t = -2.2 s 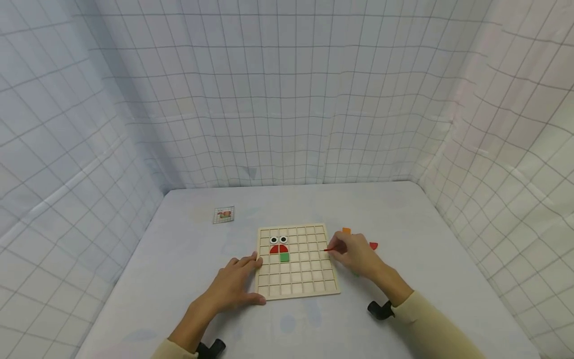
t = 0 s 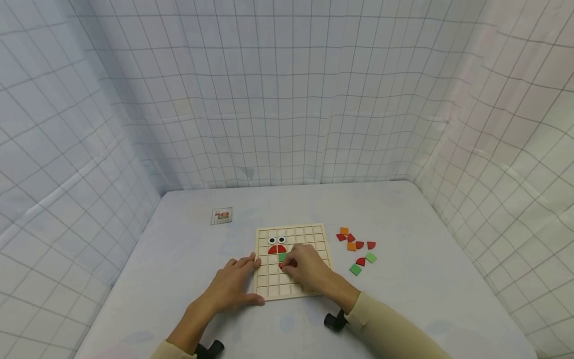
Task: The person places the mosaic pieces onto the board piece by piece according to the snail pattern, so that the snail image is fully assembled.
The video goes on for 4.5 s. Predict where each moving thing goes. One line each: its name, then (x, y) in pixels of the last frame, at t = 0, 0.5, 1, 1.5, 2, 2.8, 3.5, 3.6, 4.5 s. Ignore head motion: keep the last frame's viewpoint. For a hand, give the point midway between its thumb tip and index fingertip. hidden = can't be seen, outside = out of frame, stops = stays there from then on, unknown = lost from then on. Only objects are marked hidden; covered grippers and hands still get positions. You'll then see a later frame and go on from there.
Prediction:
green square tile: (355, 269) (355, 269) (355, 269) (355, 269) (355, 269) (355, 269) (337, 257) (330, 256) (293, 266)
right hand: (274, 269) (276, 268) (297, 257) (326, 242) (342, 254) (342, 274) (324, 261) (318, 260) (284, 271)

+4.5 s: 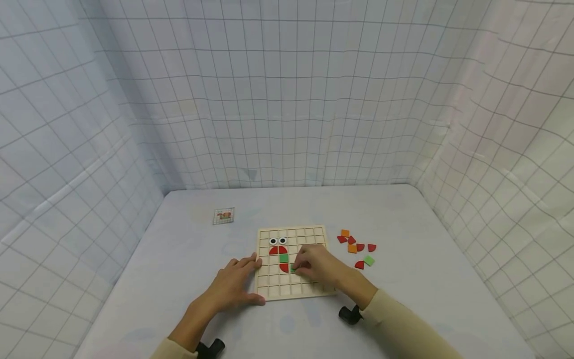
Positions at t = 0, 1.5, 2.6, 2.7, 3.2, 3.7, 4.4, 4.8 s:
light green square tile: hidden hidden (368, 260) (368, 260) (358, 255) (328, 264) (309, 268) (304, 268)
right hand: (285, 272) (348, 259) (355, 262) (355, 262) (345, 256) (317, 266) (299, 271) (294, 271)

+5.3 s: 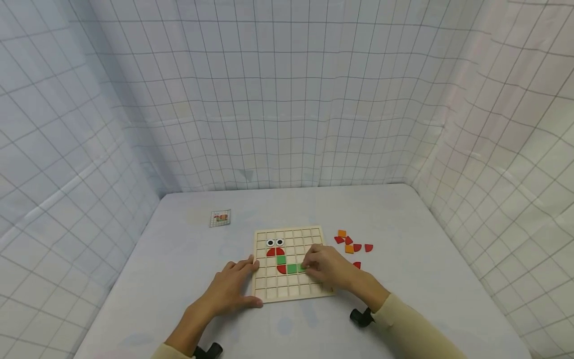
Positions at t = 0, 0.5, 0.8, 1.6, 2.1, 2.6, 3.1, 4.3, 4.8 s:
red quarter-circle tile: (357, 265) (357, 265) (357, 265) (354, 265) (354, 262) (339, 256) (317, 259) (311, 267) (312, 267)
right hand: (294, 271) (316, 267) (332, 267) (340, 270) (341, 266) (327, 258) (305, 260) (300, 269) (312, 254)

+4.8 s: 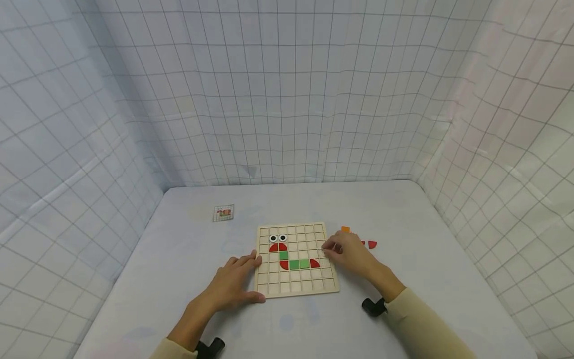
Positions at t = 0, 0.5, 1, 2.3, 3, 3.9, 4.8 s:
red quarter-circle tile: (342, 236) (342, 236) (341, 238) (338, 241) (318, 239) (294, 246) (293, 246)
right hand: (315, 251) (332, 237) (331, 241) (326, 244) (307, 237) (283, 242) (289, 241)

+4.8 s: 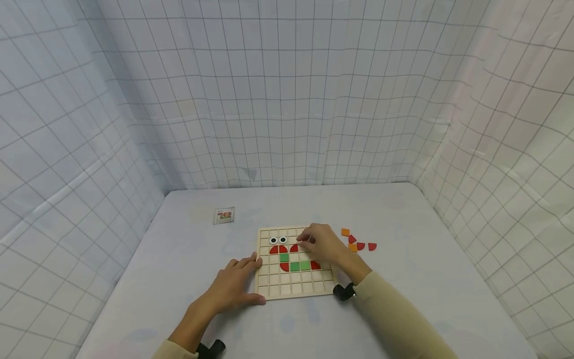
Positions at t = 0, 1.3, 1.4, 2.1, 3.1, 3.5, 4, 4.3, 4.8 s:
red quarter-circle tile: (352, 239) (351, 238) (350, 239) (349, 238) (301, 254) (295, 257) stops
right hand: (290, 243) (339, 240) (339, 240) (337, 240) (293, 256) (286, 259) (285, 258) (284, 257) (299, 246)

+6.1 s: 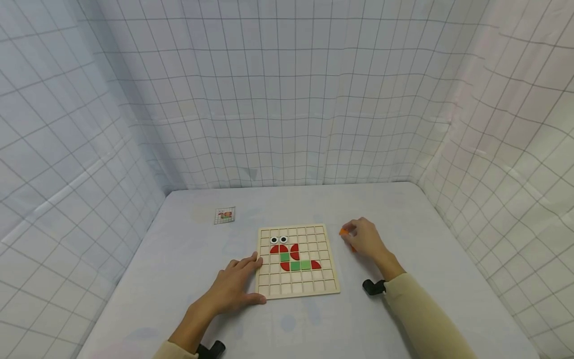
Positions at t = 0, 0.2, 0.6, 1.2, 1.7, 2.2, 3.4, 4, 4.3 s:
orange square tile: (343, 231) (343, 232) (339, 233) (316, 243) (305, 248) stops
right hand: (334, 233) (334, 233) (328, 233) (305, 244) (295, 249) (293, 249) (332, 248) (344, 249) (344, 249)

